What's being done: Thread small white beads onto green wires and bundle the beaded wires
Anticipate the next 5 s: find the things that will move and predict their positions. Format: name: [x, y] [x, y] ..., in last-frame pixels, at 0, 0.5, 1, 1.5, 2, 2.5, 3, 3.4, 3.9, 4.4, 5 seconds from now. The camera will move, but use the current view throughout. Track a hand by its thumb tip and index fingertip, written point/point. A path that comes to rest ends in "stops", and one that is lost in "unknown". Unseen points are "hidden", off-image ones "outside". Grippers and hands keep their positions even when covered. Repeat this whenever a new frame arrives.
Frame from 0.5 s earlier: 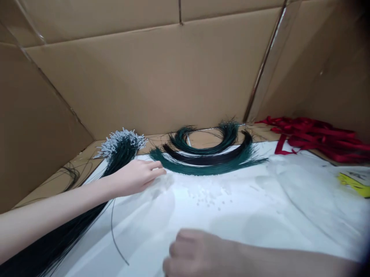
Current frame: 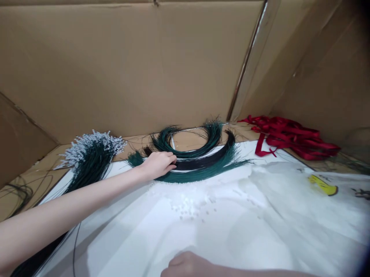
left hand: [176, 163]/[173, 164] [183, 163]/[181, 167] [181, 162]/[177, 165] [180, 162]/[177, 164] [182, 163]/[179, 165] [183, 163]/[179, 165] [183, 163]/[179, 165] [184, 163]/[180, 165] [182, 161]/[180, 163] [181, 159]/[180, 163] [182, 163]/[179, 164]

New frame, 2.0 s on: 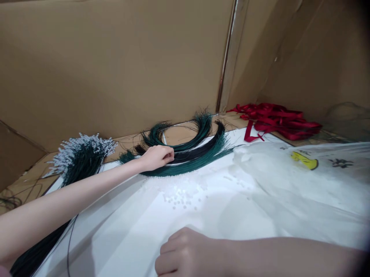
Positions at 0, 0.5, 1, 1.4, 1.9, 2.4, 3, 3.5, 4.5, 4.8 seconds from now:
left hand: [173, 158]/[171, 160] [174, 157]/[171, 160] [174, 157]/[171, 160] [175, 157]/[171, 159] [173, 155]/[172, 158] [172, 154]/[172, 158] [173, 157]/[171, 159] [173, 154]/[171, 157] [174, 168]/[177, 166] [172, 168]/[169, 172]
right hand: outside [158, 275]/outside [157, 274]/outside [157, 276]/outside [158, 276]/outside [157, 276]/outside [156, 276]/outside outside [185, 172]/[177, 163] [183, 167]/[184, 176]

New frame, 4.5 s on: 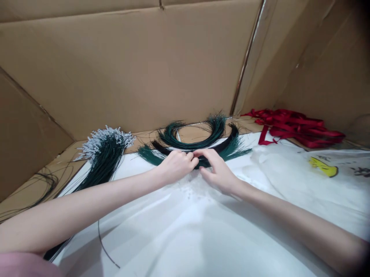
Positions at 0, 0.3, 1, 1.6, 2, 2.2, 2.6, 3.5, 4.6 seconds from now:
pair of thin green wires: [195, 156] [194, 160] [187, 159] [183, 160] [194, 164] [197, 163] [163, 171] [64, 220] outside
left hand: [189, 163]/[192, 162] [188, 163]/[185, 166] [170, 161]/[167, 164] [158, 158]/[158, 157] [190, 171]/[183, 176] [198, 171]/[192, 180] [140, 188]/[135, 205] unknown
right hand: [201, 168]/[194, 158] [199, 162]/[199, 170] [207, 156]/[211, 166] [207, 157]/[213, 168] [203, 165]/[206, 173] [202, 165]/[204, 173] [207, 154]/[209, 164] [224, 177]/[225, 196] [208, 220]/[202, 230]

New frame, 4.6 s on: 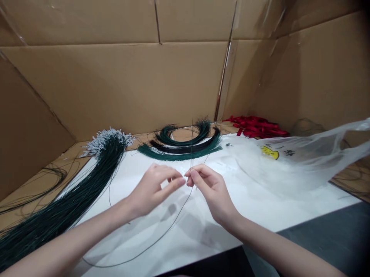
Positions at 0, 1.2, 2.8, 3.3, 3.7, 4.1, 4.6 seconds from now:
pair of thin green wires: [176, 219] [182, 210] [138, 124] [165, 167] [207, 210] [206, 216] [207, 215]
left hand: [187, 183]/[185, 189] [178, 143]/[177, 151] unknown
right hand: [190, 170]/[187, 178] [184, 182]/[183, 193] [182, 149]/[177, 183] [250, 235]/[261, 265] unknown

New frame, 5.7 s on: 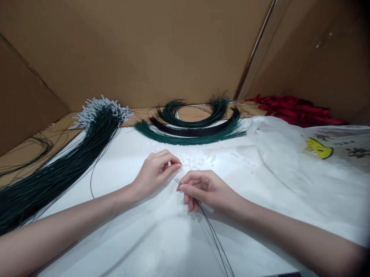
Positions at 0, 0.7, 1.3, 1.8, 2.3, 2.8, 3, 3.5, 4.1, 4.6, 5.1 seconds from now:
small white bead: [182, 165] [180, 175] [182, 176] [182, 178] stops
left hand: [181, 165]/[181, 167] [181, 172]/[180, 170] [181, 175]/[180, 169] [182, 176]/[180, 169] [182, 176]/[179, 169] [182, 177]/[180, 169] [182, 177]/[180, 170] [183, 176]/[181, 170] [184, 180]/[181, 171] stops
right hand: [176, 189]/[181, 192] [180, 181]/[183, 184] [183, 184]/[188, 186] [184, 186]/[189, 188] [184, 186]/[189, 187] [184, 187]/[190, 188] stops

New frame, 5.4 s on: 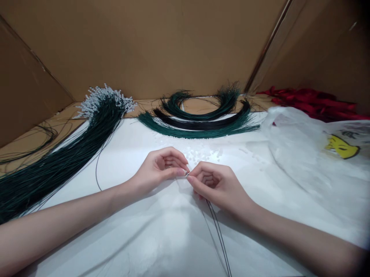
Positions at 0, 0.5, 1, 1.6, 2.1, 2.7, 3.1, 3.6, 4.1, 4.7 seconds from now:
right hand: [188, 180]/[192, 185] [189, 180]/[192, 185] [189, 180]/[192, 187] [190, 181]/[192, 187] [191, 180]/[192, 188] [189, 176]/[192, 181] [187, 177]/[194, 175] [188, 180]/[193, 177] [189, 175]/[194, 179] [189, 179]/[193, 181]

